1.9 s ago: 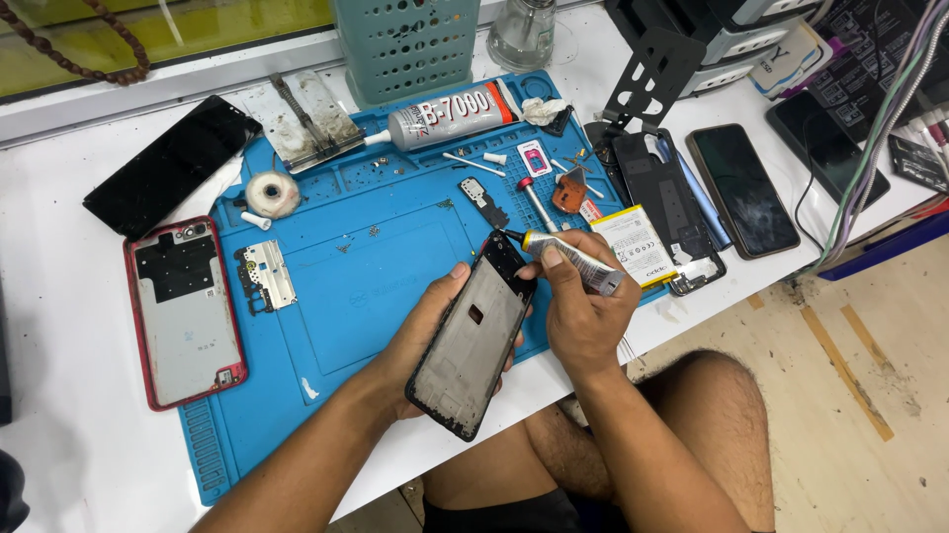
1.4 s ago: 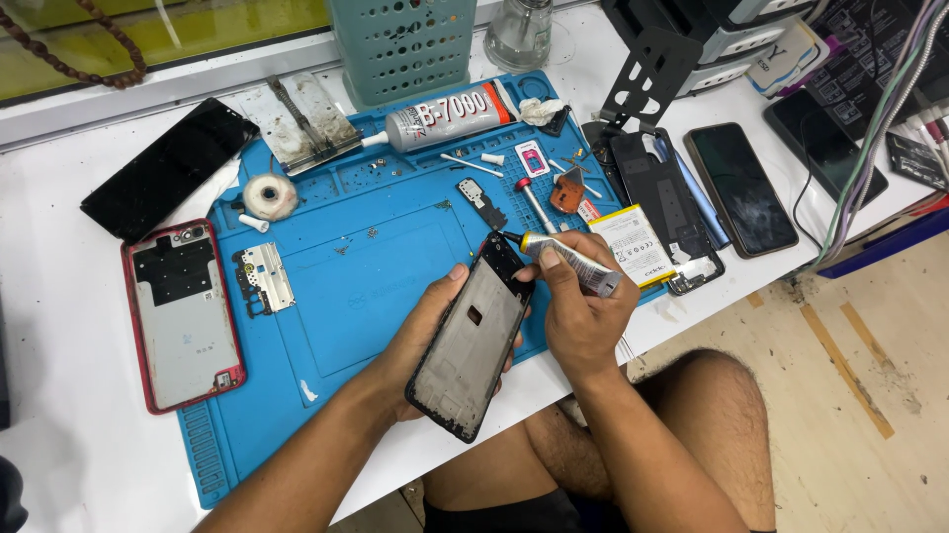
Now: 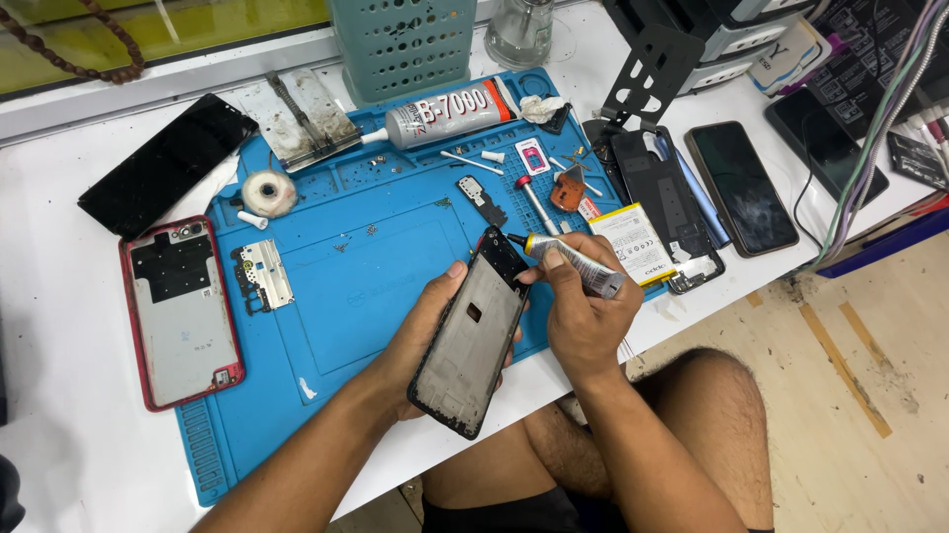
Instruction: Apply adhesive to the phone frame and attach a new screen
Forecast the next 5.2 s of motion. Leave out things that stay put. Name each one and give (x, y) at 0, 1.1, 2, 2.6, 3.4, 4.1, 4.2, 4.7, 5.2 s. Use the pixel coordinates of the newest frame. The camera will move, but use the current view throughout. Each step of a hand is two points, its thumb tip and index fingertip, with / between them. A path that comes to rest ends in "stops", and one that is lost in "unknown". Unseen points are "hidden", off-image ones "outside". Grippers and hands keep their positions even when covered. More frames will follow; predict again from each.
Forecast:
black and grey phone frame: (470, 335) (469, 332) (468, 330) (464, 326) (460, 322) stops
left hand: (466, 252)/(521, 306) (460, 251)/(520, 312) (452, 249)/(522, 306) (446, 247)/(521, 308) (445, 250)/(520, 308) (441, 249)/(515, 302) (439, 252)/(512, 298) (434, 252)/(508, 293) (429, 254)/(506, 288)

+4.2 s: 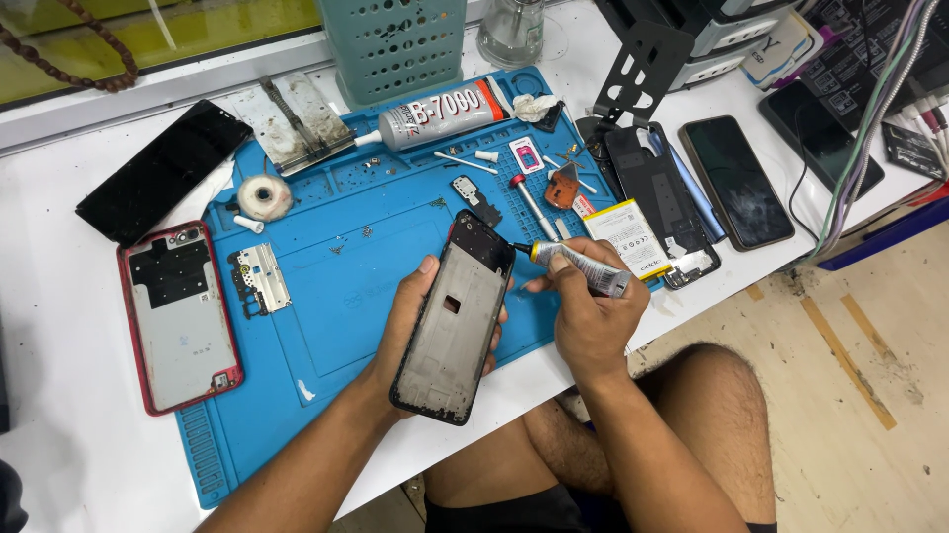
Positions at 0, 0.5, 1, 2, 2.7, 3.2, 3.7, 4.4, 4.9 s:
black and grey phone frame: (452, 318) (452, 315) (454, 316) (449, 317) (449, 272) (437, 267) (435, 266) (433, 332) (470, 333)
small silver and yellow glue tube: (581, 266) (580, 266) (578, 266) (593, 265) (580, 249) (565, 249) (564, 249) (560, 255) (576, 255)
left hand: (433, 252)/(506, 296) (427, 252)/(502, 291) (423, 254)/(500, 287) (411, 267)/(474, 249) (394, 298)/(426, 219) (393, 306)/(419, 210) (411, 309)/(426, 193) unknown
right hand: (555, 259)/(555, 244) (555, 260)/(556, 243) (555, 260)/(557, 245) (577, 256)/(575, 241) (557, 250)/(561, 229) (543, 251)/(551, 235) (543, 252)/(555, 236) (536, 265)/(550, 242) (551, 270)/(566, 241)

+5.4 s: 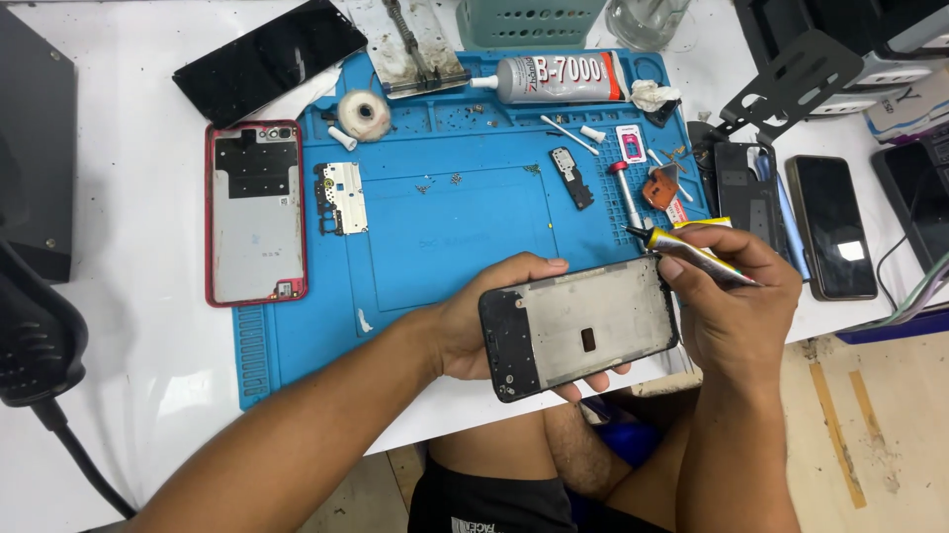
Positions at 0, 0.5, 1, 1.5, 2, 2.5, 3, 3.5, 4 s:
black and grey phone frame: (578, 326) (578, 322) (581, 325) (579, 328) (578, 326) (577, 327) (577, 326) (570, 328) (551, 328)
small silver and yellow glue tube: (694, 258) (655, 327) (593, 334) (591, 331) (598, 328) (603, 327) (606, 326) (619, 327) (642, 336)
left hand: (565, 263)/(632, 321) (568, 261)/(631, 309) (573, 267)/(616, 320) (574, 269)/(606, 330) (575, 267)/(604, 337) (573, 270)/(610, 333) (573, 270)/(611, 328) (569, 273)/(603, 333) (548, 273)/(566, 318)
right hand: (667, 261)/(688, 241) (632, 319)/(652, 305) (567, 332)/(575, 316) (564, 331)/(573, 316) (572, 323)/(576, 312) (580, 322)/(580, 314) (582, 319)/(584, 314) (601, 317)/(596, 313) (633, 326)/(627, 313)

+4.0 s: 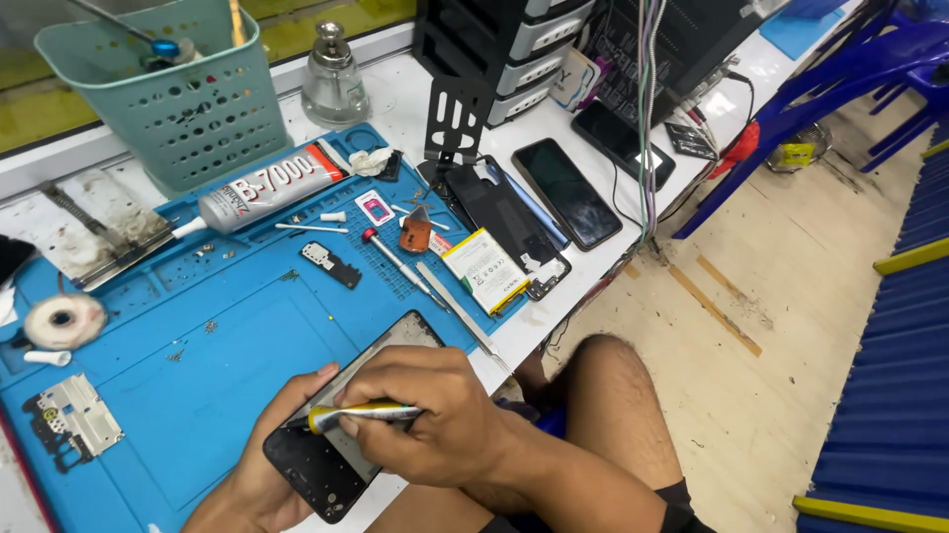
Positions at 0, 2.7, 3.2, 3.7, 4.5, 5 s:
black and grey phone frame: (359, 415) (359, 407) (363, 410) (367, 397) (351, 417) (357, 417)
small silver and yellow glue tube: (360, 415) hidden hidden (409, 447) (427, 394) (407, 407)
left hand: (330, 366)/(369, 395) (330, 359)/(408, 392) (333, 368)/(412, 396) (316, 497)/(341, 374) (328, 364)/(392, 382) (333, 363)/(399, 378)

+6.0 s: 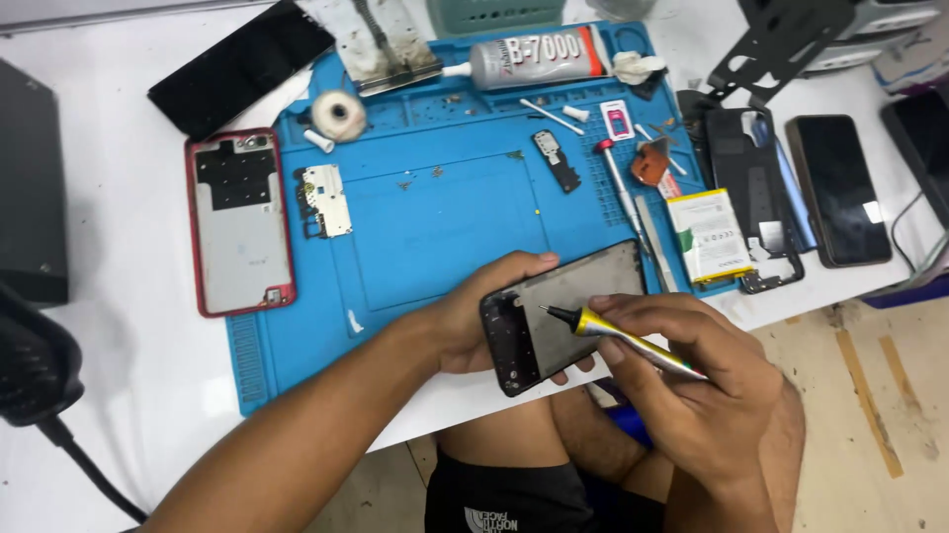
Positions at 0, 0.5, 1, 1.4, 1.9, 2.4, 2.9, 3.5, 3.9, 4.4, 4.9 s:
small silver and yellow glue tube: (630, 341) (588, 333) (584, 324) (585, 322) (588, 320) (591, 320) (597, 319) (606, 319) (612, 316) (620, 313) (630, 311)
left hand: (556, 258)/(607, 321) (558, 259)/(588, 317) (555, 256)/(588, 323) (554, 256)/(584, 323) (553, 257)/(587, 326) (556, 256)/(593, 326) (558, 256)/(592, 323) (558, 258)/(593, 323) (557, 257)/(591, 326) (557, 260)/(597, 322) (557, 258)/(604, 315)
right hand: (603, 339)/(615, 327) (564, 329)/(573, 318) (564, 321)/(572, 310) (562, 320)/(570, 308) (568, 315)/(573, 305) (570, 313)/(574, 303) (575, 312)/(582, 305) (586, 310)/(590, 306) (594, 307)/(598, 306) (601, 304)/(608, 306) (612, 301)/(614, 306)

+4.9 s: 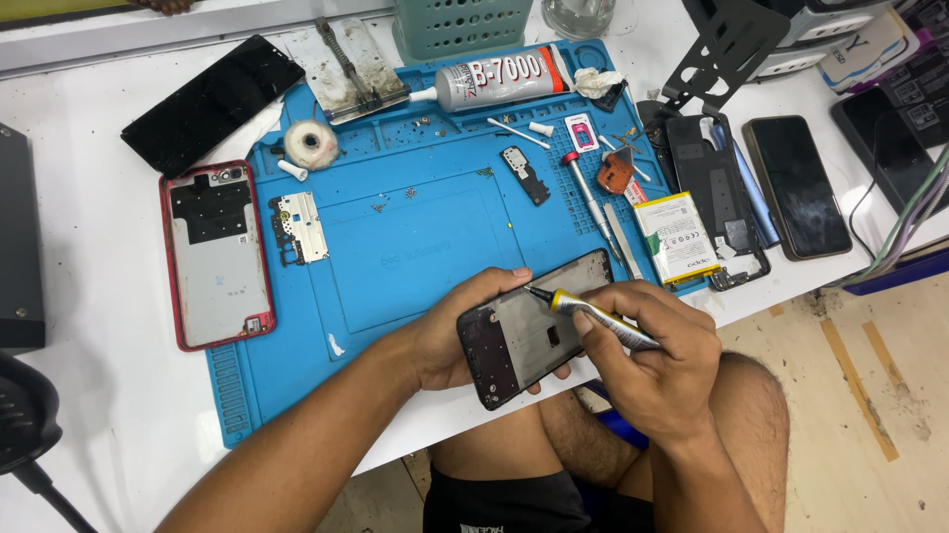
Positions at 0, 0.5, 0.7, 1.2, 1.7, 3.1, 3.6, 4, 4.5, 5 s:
small silver and yellow glue tube: (601, 318) (607, 315) (610, 314) (617, 310) (626, 307) (655, 300) (661, 298) (667, 296) stops
left hand: (529, 271)/(579, 322) (528, 270)/(581, 318) (528, 270)/(584, 318) (540, 267)/(587, 326) (539, 263)/(585, 330) (537, 274)/(579, 343) (525, 276)/(577, 335) (528, 279)/(578, 338) (527, 280)/(575, 339) (550, 282)/(580, 348)
right hand: (582, 309)/(585, 314) (590, 306)/(591, 311) (592, 304)/(594, 306) (599, 301)/(603, 302) (606, 296)/(611, 300) (637, 288)/(642, 291) (644, 287)/(646, 294) (651, 285)/(653, 290) (656, 285)/(656, 286) (657, 280)/(663, 286)

